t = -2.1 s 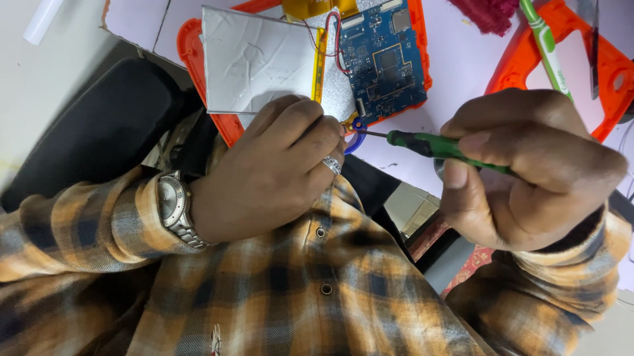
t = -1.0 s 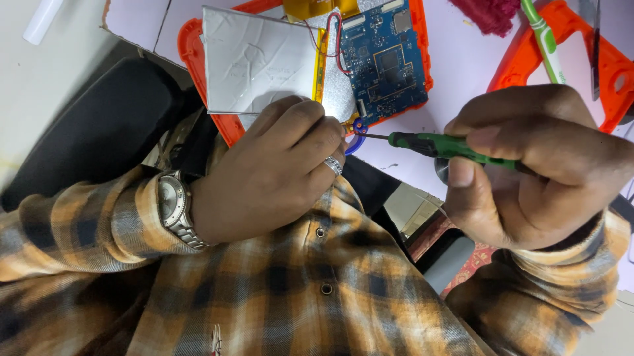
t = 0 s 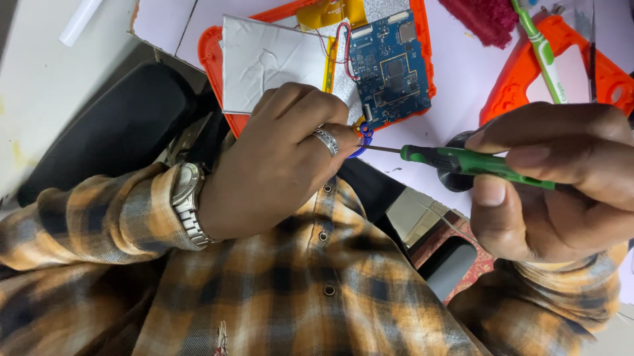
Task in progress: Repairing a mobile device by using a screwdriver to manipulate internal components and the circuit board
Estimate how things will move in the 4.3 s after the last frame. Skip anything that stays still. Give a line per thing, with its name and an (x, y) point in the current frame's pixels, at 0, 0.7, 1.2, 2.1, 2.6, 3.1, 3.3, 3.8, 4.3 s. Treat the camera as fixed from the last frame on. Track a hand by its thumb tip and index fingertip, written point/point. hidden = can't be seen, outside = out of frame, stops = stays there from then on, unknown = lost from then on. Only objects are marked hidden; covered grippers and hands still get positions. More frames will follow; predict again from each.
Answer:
green and black screwdriver: (461, 161) (468, 155) (472, 136) (444, 131) (431, 136) (427, 128) (425, 133) (419, 135) (431, 125)
left hand: (344, 131)/(341, 145) (356, 141)/(356, 131) (321, 124)/(337, 136) (346, 146)/(344, 142) (336, 145)/(337, 140) (340, 149)/(330, 148) (344, 160)/(331, 155) (332, 152)/(341, 133) (336, 134)/(313, 144)
right hand: (495, 167)/(526, 156) (505, 163)/(519, 145) (504, 135)/(532, 117) (459, 129)/(486, 107) (427, 150)/(428, 116) (414, 132)/(430, 106) (404, 155)/(423, 109) (401, 139)/(413, 110) (425, 129)/(459, 96)

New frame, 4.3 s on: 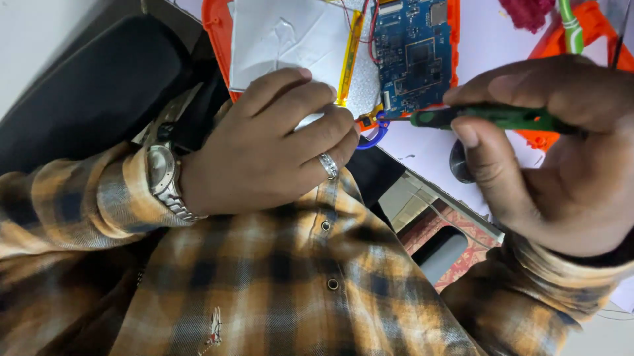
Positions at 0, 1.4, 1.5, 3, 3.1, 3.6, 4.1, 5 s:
green and black screwdriver: (471, 117) (461, 127) (462, 123) (457, 77) (458, 75) (484, 62) (490, 55) (474, 65)
left hand: (362, 121)/(334, 130) (372, 133)/(353, 126) (375, 132)/(359, 124) (365, 104)/(323, 120) (362, 102)/(321, 120) (367, 105)/(318, 109) (369, 110)/(325, 111) (361, 113)/(342, 100)
right hand: (462, 121)/(507, 86) (440, 148)/(457, 85) (445, 137)/(476, 114) (445, 72)/(465, 35) (444, 71)/(466, 33) (451, 78)/(479, 38) (470, 59)/(498, 25) (487, 51)/(510, 32)

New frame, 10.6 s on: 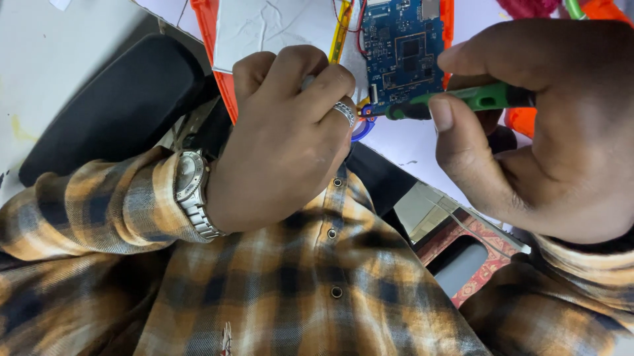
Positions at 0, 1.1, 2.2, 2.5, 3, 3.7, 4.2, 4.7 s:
green and black screwdriver: (446, 101) (397, 128) (607, 67) (631, 57) (601, 73) (587, 77) outside (586, 147)
left hand: (343, 110)/(327, 130) (347, 107)/(332, 124) (333, 121)/(348, 103) (369, 148)/(375, 137) (372, 204)/(376, 204) (372, 221)/(375, 212) (398, 164)/(399, 125) (421, 138)/(399, 136)
right hand: (434, 114)/(451, 49) (407, 148)/(450, 157) (612, 79)/(580, 73) (611, 47)/(626, 61) (569, 64)/outside (565, 71)/outside outside (594, 160)/outside

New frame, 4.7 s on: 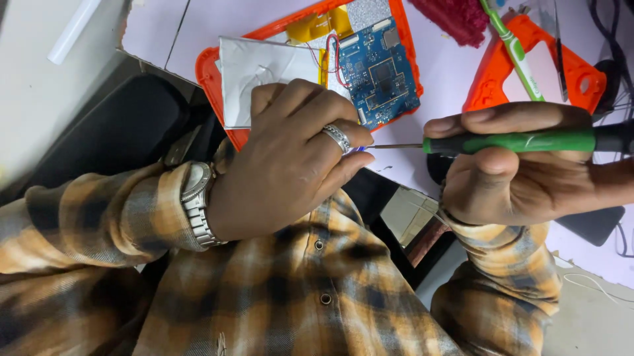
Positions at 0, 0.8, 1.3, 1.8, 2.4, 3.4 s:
green and black screwdriver: (500, 142) (485, 150) (442, 159) (421, 163) (365, 150) (355, 152)
left hand: (376, 148)/(356, 149) (364, 138)/(353, 150) (332, 130)/(337, 123) (331, 127)/(314, 148) (331, 132)/(325, 133) (327, 129)/(320, 130)
right hand: (508, 153)/(603, 136) (466, 154)/(465, 130) (538, 165)/(413, 143) (498, 176)/(397, 143) (403, 164)/(385, 149) (395, 165)/(370, 139)

